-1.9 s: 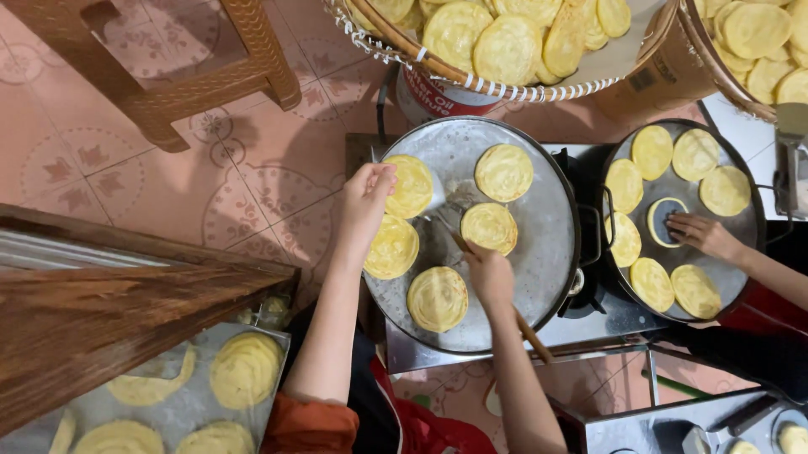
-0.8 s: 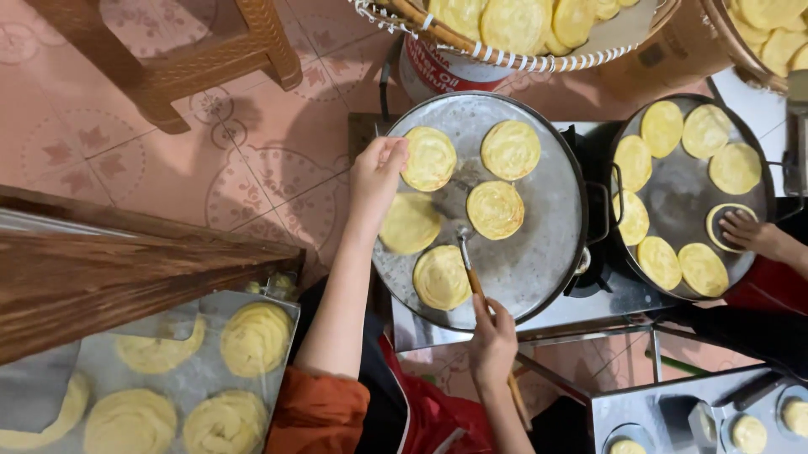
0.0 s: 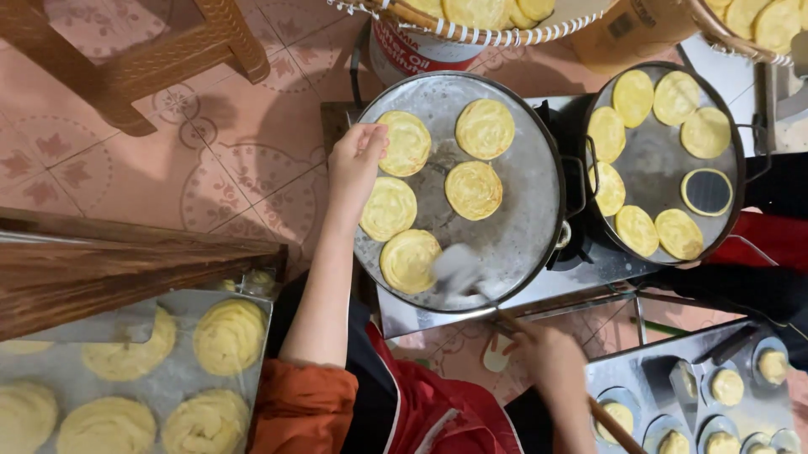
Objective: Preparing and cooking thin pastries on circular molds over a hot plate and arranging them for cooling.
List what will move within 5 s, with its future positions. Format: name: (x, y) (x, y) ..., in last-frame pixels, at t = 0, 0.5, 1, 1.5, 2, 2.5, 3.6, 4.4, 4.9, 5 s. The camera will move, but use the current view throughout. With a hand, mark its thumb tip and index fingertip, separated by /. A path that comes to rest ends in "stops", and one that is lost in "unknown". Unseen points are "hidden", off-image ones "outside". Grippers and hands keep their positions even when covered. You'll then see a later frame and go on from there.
metal spatula with wooden handle: (537, 347) (563, 325) (560, 248) (509, 195) (542, 224) (605, 34) (465, 195) (470, 230) (514, 261) (529, 253)
round yellow pastry: (401, 143) (401, 143) (401, 143) (401, 143) (401, 143) (401, 143) (385, 128) (371, 209) (404, 224) (418, 209)
round yellow pastry: (485, 129) (485, 129) (485, 129) (479, 107) (478, 136) outside hidden hidden hidden hidden
round yellow pastry: (473, 189) (473, 189) (504, 130) (472, 97) (475, 127) outside stops
round yellow pastry: (386, 208) (386, 208) (386, 208) (386, 208) (386, 208) (386, 208) (386, 208) (378, 187) (404, 199) (416, 183)
left hand: (381, 129)/(385, 132) (384, 130)/(386, 129) (379, 125)/(382, 129) (379, 119)/(380, 120) (372, 123)/(377, 124) (373, 119)/(376, 122) (366, 115)/(370, 116) (364, 114)/(367, 116) (357, 111)/(361, 110) (351, 108)/(357, 108)
right hand: (518, 335)/(518, 326) (536, 309)/(539, 302) (544, 234)/(546, 233) (502, 192)/(507, 189) (541, 220)/(543, 209) (607, 54)/(624, 71) (460, 193)/(465, 182) (466, 232)/(463, 218) (508, 261)/(500, 246) (526, 252)/(516, 238)

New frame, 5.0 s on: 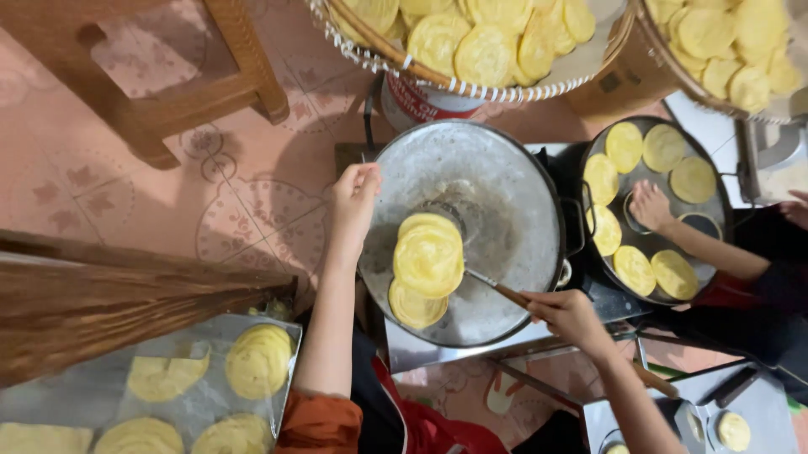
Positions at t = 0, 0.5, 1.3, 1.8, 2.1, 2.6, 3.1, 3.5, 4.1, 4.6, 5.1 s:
metal spatula with wooden handle: (537, 306) (578, 146) (493, 372) (555, 371) (501, 330) (658, 175) outside outside stops
round yellow pastry: (429, 260) (496, 10) (496, 10) (496, 10) (496, 10) hidden hidden hidden hidden hidden hidden
round yellow pastry: (428, 236) (485, 8) (485, 8) (485, 8) (485, 8) hidden hidden hidden hidden hidden hidden
round yellow pastry: (418, 301) (418, 301) (422, 270) (427, 278) (426, 259) (514, 23) hidden hidden hidden hidden hidden
left hand: (374, 170)/(378, 169) (372, 176)/(373, 174) (384, 178)/(383, 177) (379, 188)/(382, 185) (373, 192)/(377, 192) (372, 191)/(375, 190) (398, 229)/(395, 213) outside/(579, 432) outside outside outside
right hand: (533, 305)/(523, 290) (586, 162)/(594, 170) (494, 379)/(490, 360) (529, 351)/(521, 334) (497, 323)/(496, 308) (669, 183)/(669, 192) outside outside outside outside outside

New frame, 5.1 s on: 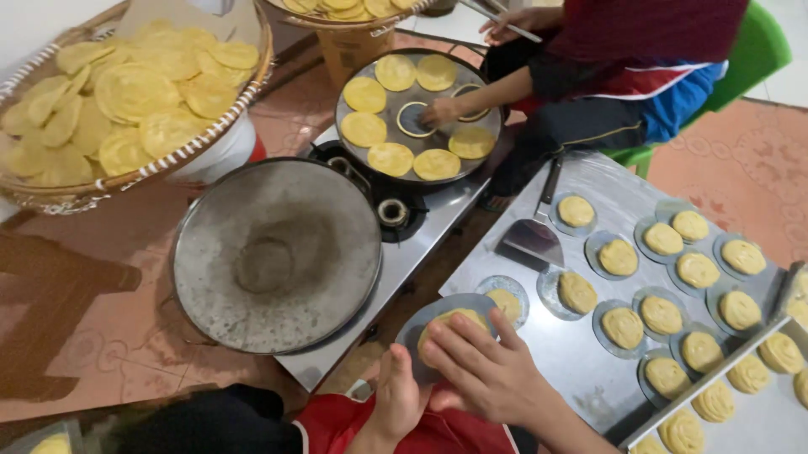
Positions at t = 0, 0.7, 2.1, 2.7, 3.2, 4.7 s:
grey round mold with dough: (449, 335) (369, 347) (368, 314) (120, 246) (92, 253) (76, 259)
grey round mold with dough: (502, 304) (476, 303) (436, 323) (301, 228) (270, 262) (271, 250)
left hand: (391, 349)/(442, 329) (324, 340)/(356, 327) (325, 298)/(358, 288) (59, 273)/(91, 236) (28, 284)/(59, 250) (9, 293)/(42, 259)
right hand: (440, 413)/(440, 353) (455, 342)/(499, 285) (457, 303)/(430, 300) (328, 226)/(312, 222) (257, 255)/(254, 226) (273, 248)/(274, 223)

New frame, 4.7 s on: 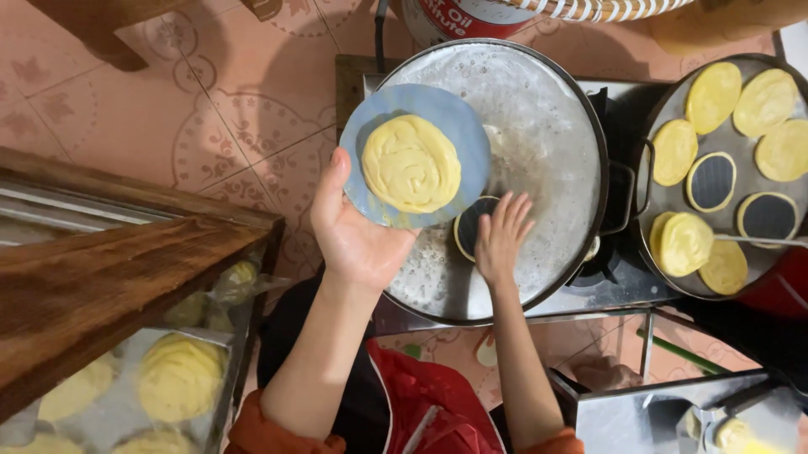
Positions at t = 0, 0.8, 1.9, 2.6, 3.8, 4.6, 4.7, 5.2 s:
grey round mold with dough: (414, 159) (419, 156) (492, 209) (495, 208) (482, 213) (519, 276) (518, 277) (517, 285)
grey round mold with dough: (485, 228) (480, 238) (454, 290) (454, 290) (454, 290) (454, 290) (454, 290) (459, 299)
left hand: (333, 154)/(385, 121) (345, 153)/(391, 117) (454, 170)/(467, 166) (445, 180)/(454, 167) (447, 174)/(455, 169) (447, 175)/(456, 171) (452, 176)/(461, 172) (459, 177)/(468, 173)
right hand: (478, 217)/(503, 193) (479, 259)/(466, 227) (485, 224)/(507, 191) (479, 179)/(506, 152) (460, 219)/(473, 191) (510, 292)/(508, 262) (507, 297)/(507, 267) (462, 320)/(451, 293)

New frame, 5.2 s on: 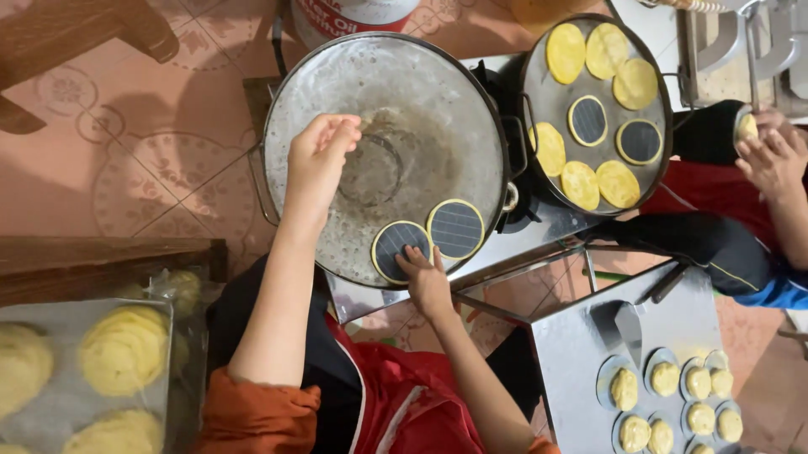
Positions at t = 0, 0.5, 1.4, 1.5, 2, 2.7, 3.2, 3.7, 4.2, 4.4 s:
grey round mold with dough: (620, 386) (620, 386) (610, 401) (626, 414) outside outside outside (569, 422) (536, 395) (496, 313)
grey round mold with dough: (634, 434) (634, 434) (634, 434) (634, 434) (634, 434) (634, 434) (634, 434) (611, 425) (567, 406) (565, 387)
left hand: (351, 124)/(360, 123) (413, 263)/(418, 256) (608, 383)/(593, 380) (619, 402)/(607, 396) outside (645, 428)/(639, 431) (594, 416)/(599, 424) (550, 381)/(557, 385) (508, 355)/(524, 357) (455, 277)/(485, 270)
right hand: (414, 276)/(398, 254) (593, 368)/(593, 349) (633, 408)/(625, 396) (642, 431)/(630, 409) outside/(647, 422) outside (642, 446)/(660, 451) (579, 424)/(643, 421) (595, 424)/(598, 414) (587, 403)/(587, 391)

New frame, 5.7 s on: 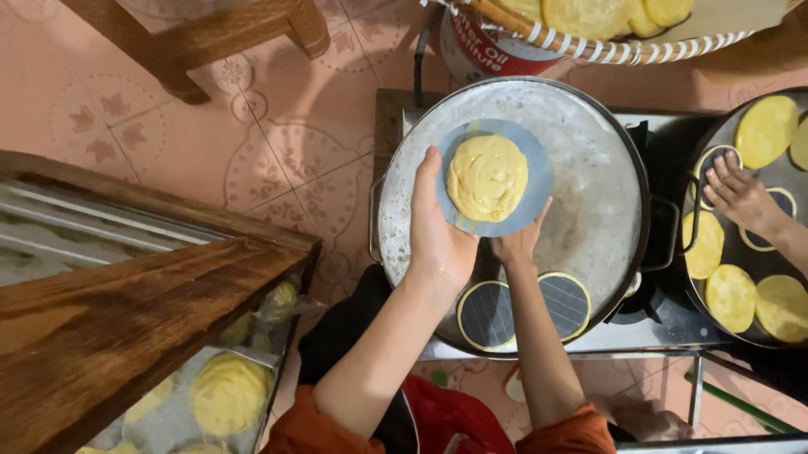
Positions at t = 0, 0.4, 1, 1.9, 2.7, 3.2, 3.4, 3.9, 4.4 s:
grey round mold with dough: (491, 178) (481, 174) (471, 172) (441, 166) (468, 195) (555, 256) (539, 228) (529, 210) (525, 206)
grey round mold with dough: (511, 230) (508, 231) (501, 231) (502, 231) (454, 291) stops
left hand: (427, 151)/(462, 136) (417, 152)/(451, 138) (405, 152)/(440, 135) (369, 158)/(410, 132) (432, 170)/(455, 155) (513, 221)/(499, 197) (513, 217)/(500, 195) (513, 214)/(499, 193) (521, 221)/(508, 200)
right hand: (482, 205)/(500, 174) (483, 207)/(506, 180) (481, 205)/(507, 179) (509, 248)/(495, 212) (494, 268)/(480, 239) (623, 276)/(564, 234) (531, 252)/(556, 221) (514, 198)/(545, 170) (506, 195)/(537, 167)

